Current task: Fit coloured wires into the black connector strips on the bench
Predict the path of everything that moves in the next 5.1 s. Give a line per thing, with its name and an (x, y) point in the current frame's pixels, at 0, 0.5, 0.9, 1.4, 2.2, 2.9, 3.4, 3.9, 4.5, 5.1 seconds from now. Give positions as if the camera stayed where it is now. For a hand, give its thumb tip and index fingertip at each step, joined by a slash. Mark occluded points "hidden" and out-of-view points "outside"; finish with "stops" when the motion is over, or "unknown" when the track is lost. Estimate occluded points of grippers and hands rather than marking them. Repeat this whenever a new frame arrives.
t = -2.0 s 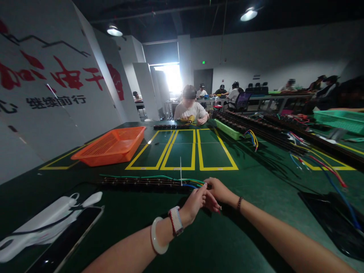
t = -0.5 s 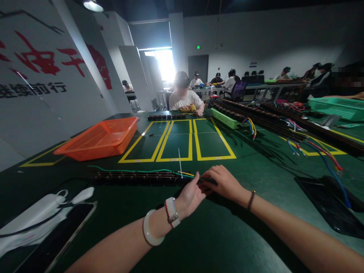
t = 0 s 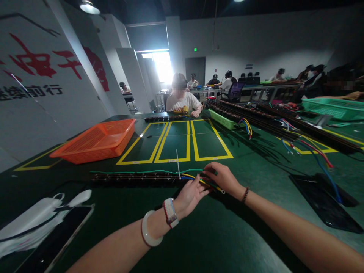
left hand: (200, 174)/(207, 176) (200, 174)/(207, 176) (201, 176)/(207, 176) (201, 174)/(205, 177) (201, 176)/(206, 177) (201, 175)/(207, 177) (199, 174)/(208, 183) (198, 174)/(208, 183) (202, 175)/(218, 196) (224, 205)/(219, 227)
right hand: (205, 172)/(205, 171) (202, 172)/(202, 174) (206, 173)/(208, 172) (206, 181)/(209, 182) (207, 174)/(208, 177) (214, 184)/(216, 181) (214, 180)/(215, 183) (212, 175)/(223, 179) (209, 180)/(219, 191) (196, 175)/(199, 165)

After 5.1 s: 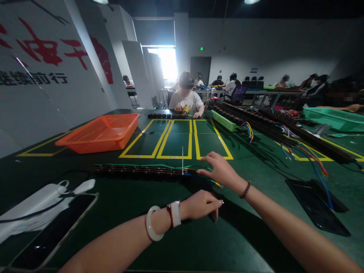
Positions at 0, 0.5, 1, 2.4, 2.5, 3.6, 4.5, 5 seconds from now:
black connector strip with coloured wires and white zip tie: (147, 172) (145, 170) (223, 119) (257, 123) stops
black connector strip with coloured wires: (229, 116) (229, 116) (229, 116) (229, 116) (229, 116) (226, 109) (181, 128) (154, 159)
left hand: (224, 202)/(217, 222) (223, 206)/(216, 222) (222, 206)/(216, 220) (224, 205)/(210, 209) (224, 203)/(209, 209) (222, 205)/(214, 215) (222, 205)/(217, 219) (222, 202)/(219, 220)
right hand: (199, 172)/(201, 163) (184, 174)/(186, 166) (254, 129)/(260, 119) (248, 115)/(256, 117) (248, 112)/(257, 112) (239, 112)/(247, 111) (226, 124)/(230, 125) (193, 159)/(196, 160)

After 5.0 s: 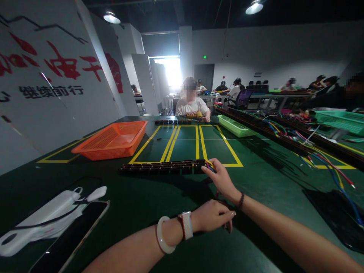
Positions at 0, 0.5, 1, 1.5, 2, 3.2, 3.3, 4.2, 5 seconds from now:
left hand: (235, 214)/(233, 233) (232, 203)/(232, 224) (227, 192)/(230, 206) (212, 178)/(216, 184) (208, 175)/(211, 177) (199, 169)/(204, 168) (199, 169)/(204, 168) (204, 173)/(208, 172) (206, 173)/(211, 174)
right hand: (203, 167)/(206, 168) (207, 174)/(204, 177) (206, 179)/(201, 176) (208, 176)/(201, 177) (207, 177)/(199, 176) (207, 178)/(208, 184) (206, 178)/(209, 185) (211, 182)/(206, 180) (212, 185)/(207, 183)

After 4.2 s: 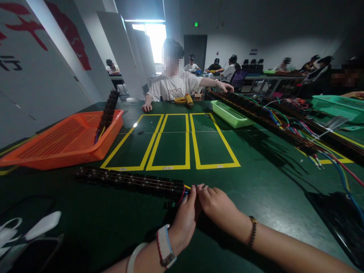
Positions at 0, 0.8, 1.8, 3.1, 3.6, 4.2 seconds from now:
left hand: (196, 187)/(202, 184) (198, 189)/(205, 188) (195, 186)/(203, 189) (199, 188)/(201, 183) (197, 188)/(201, 195) (199, 190)/(201, 192)
right hand: (205, 196)/(199, 191) (206, 201)/(200, 197) (206, 183)/(204, 184) (210, 187)/(209, 191) (206, 185)/(206, 189) (211, 206)/(200, 200)

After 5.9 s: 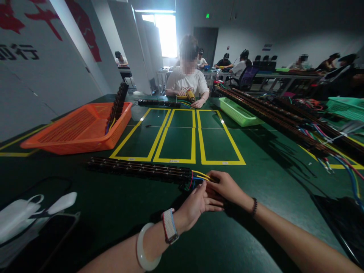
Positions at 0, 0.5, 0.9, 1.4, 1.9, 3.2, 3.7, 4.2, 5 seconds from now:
left hand: (206, 180)/(216, 190) (203, 180)/(207, 178) (202, 181)/(204, 182) (203, 179)/(212, 182) (202, 180)/(210, 183) (207, 180)/(213, 181) (209, 181)/(214, 189) (212, 181)/(213, 188) (213, 185)/(217, 199)
right hand: (206, 181)/(205, 183) (209, 186)/(204, 183) (207, 192)/(201, 183) (217, 199)/(211, 195) (216, 173)/(218, 176) (219, 186)/(215, 185) (219, 181)/(217, 180) (223, 208)/(211, 206) (218, 192)/(214, 191)

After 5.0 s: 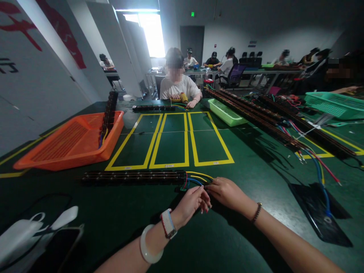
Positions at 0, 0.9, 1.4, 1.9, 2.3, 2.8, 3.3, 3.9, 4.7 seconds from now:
left hand: (204, 186)/(208, 197) (201, 179)/(212, 185) (197, 179)/(200, 173) (195, 179)/(200, 176) (197, 178)/(203, 181) stops
right hand: (210, 191)/(206, 190) (201, 179)/(202, 183) (202, 183)/(199, 181) (202, 191)/(194, 179) (206, 191)/(205, 188) (211, 194)/(209, 193) (209, 172)/(212, 173) (205, 193)/(210, 187) (214, 178)/(210, 178)

